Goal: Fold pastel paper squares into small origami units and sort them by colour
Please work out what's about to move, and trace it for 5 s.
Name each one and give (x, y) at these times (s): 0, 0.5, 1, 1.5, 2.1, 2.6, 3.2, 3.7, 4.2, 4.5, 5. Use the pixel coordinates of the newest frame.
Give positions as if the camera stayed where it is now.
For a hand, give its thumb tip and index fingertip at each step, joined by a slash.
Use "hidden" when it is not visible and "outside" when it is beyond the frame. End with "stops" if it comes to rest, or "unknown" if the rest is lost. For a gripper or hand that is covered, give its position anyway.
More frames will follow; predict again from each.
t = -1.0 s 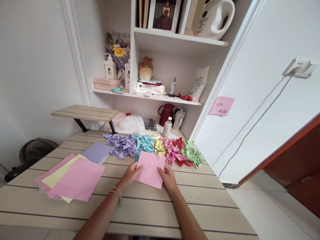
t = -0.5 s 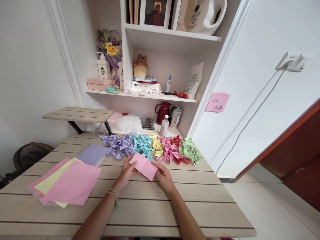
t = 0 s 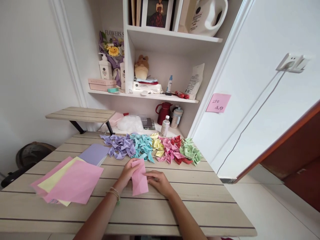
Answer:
pink paper square for origami: (139, 177) (146, 164) (148, 164) (151, 164) (149, 171) (143, 174) (148, 170) (148, 173) stops
left hand: (140, 166)/(139, 161) (145, 170)/(146, 162) (144, 170)/(144, 164) (148, 174)/(146, 175) (142, 167)/(146, 167) (145, 167)/(147, 167) (148, 172)/(144, 160) (152, 187)/(147, 163) (150, 178)/(149, 167) (149, 173)/(150, 165) (149, 175)/(149, 166)
right hand: (148, 182)/(143, 176) (150, 174)/(149, 173) (152, 173)/(150, 172) (155, 170)/(158, 160) (155, 171)/(153, 174) (147, 174)/(147, 176) (152, 171)/(152, 166) (148, 176)/(151, 167) (150, 176)/(151, 168) (151, 174)/(151, 166) (153, 178)/(148, 167)

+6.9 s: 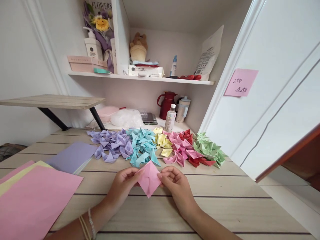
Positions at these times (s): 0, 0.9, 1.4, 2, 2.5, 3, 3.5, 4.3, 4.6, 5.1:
pink paper square for origami: (149, 179) (150, 177) (160, 183) (159, 176) (153, 183) (153, 184) (150, 182) (149, 182) (152, 183) (152, 185)
left hand: (143, 173)/(143, 178) (147, 179)/(149, 175) (153, 193)/(155, 187) (153, 189)/(155, 184) (151, 186)/(152, 202) (151, 186)/(154, 199) (152, 190)/(157, 188) (148, 191)/(151, 188) (149, 187)/(151, 180) (148, 184)/(151, 179)
right hand: (160, 175)/(161, 176) (157, 183)/(154, 173) (159, 185)/(156, 182) (157, 180)/(151, 169) (157, 178)/(152, 170) (156, 179)/(151, 169) (149, 195)/(148, 169) (156, 193)/(152, 165) (159, 185)/(153, 165) (155, 188)/(156, 163)

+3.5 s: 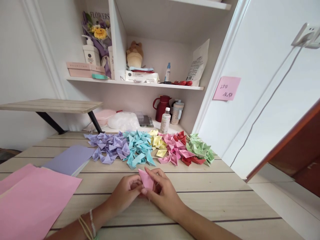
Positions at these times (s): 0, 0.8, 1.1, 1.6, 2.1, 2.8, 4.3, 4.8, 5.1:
pink paper square for origami: (146, 180) (145, 181) (148, 181) (147, 183) (145, 179) (148, 187) (144, 183) stops
left hand: (148, 187)/(152, 185) (144, 188)/(147, 186) (145, 185)/(147, 178) (144, 182)/(147, 178) (145, 184)/(148, 180) (146, 187)/(150, 188) (146, 189)/(150, 185) (143, 191)/(151, 184) (145, 184)/(149, 180)
right hand: (144, 191)/(144, 169) (151, 190)/(148, 164) (154, 183)/(148, 164) (150, 185)/(152, 163) (148, 186)/(156, 159) (148, 183)/(146, 171) (144, 186)/(145, 187) (143, 191)/(146, 183) (149, 184)/(145, 177)

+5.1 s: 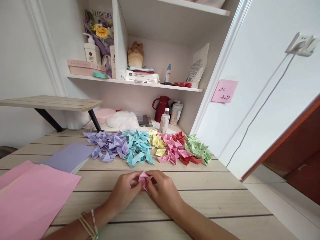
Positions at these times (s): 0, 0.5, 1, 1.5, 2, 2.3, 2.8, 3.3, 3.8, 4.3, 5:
pink paper square for origami: (143, 179) (142, 173) (147, 176) (145, 179) (147, 179) (146, 179) (146, 178) (144, 186) (144, 183) (147, 181) (145, 173)
left hand: (145, 182)/(149, 178) (145, 178)/(147, 174) (142, 176)/(143, 170) (142, 178)/(145, 172) (143, 179)/(144, 179) (143, 178)/(144, 177) (143, 178)/(144, 169) (145, 181)/(143, 179) (143, 179)/(143, 175) (145, 184)/(142, 179) (144, 182)/(142, 174)
right hand: (149, 181)/(145, 175) (149, 179)/(145, 168) (151, 180)/(146, 169) (150, 182)/(144, 173) (153, 176)/(150, 176) (152, 177)/(149, 175) (153, 179)/(150, 168) (150, 184)/(145, 177) (149, 181)/(146, 176) (150, 176)/(150, 166) (150, 175)/(151, 176)

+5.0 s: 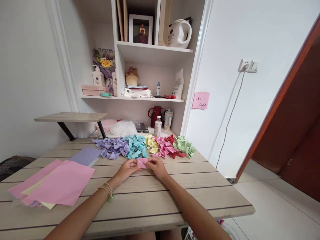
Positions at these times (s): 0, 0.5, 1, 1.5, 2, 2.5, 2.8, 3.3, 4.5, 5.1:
left hand: (141, 168)/(140, 165) (141, 165)/(139, 163) (138, 162)/(138, 160) (138, 161)/(138, 162) (142, 165)/(142, 162) (141, 166)/(139, 165) (140, 164)/(139, 164) (142, 163)/(139, 164) (138, 164)/(135, 158) (140, 166)/(140, 167)
right hand: (145, 163)/(146, 165) (145, 162)/(144, 163) (144, 163)/(145, 163) (145, 164)/(145, 163) (145, 164)/(145, 162) (145, 167)/(145, 165) (145, 170)/(143, 163) (144, 170)/(142, 164) (139, 164)/(138, 160) (140, 163)/(139, 163)

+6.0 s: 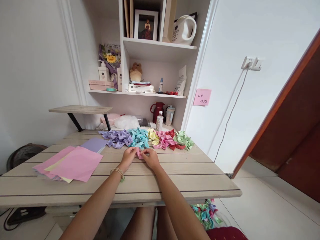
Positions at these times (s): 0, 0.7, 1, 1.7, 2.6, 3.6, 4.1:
pink paper square for origami: (139, 153) (138, 151) (137, 151) (141, 152) (192, 147) hidden hidden
flat pink paper sheet: (78, 163) (78, 163) (78, 163) (78, 163) (78, 163) (74, 166) (103, 159)
right hand: (142, 154)/(141, 155) (143, 153)/(141, 153) (139, 155)/(142, 149) (145, 152)/(145, 152) (193, 150)/(192, 147) (81, 178)/(86, 164) (120, 154)/(116, 153)

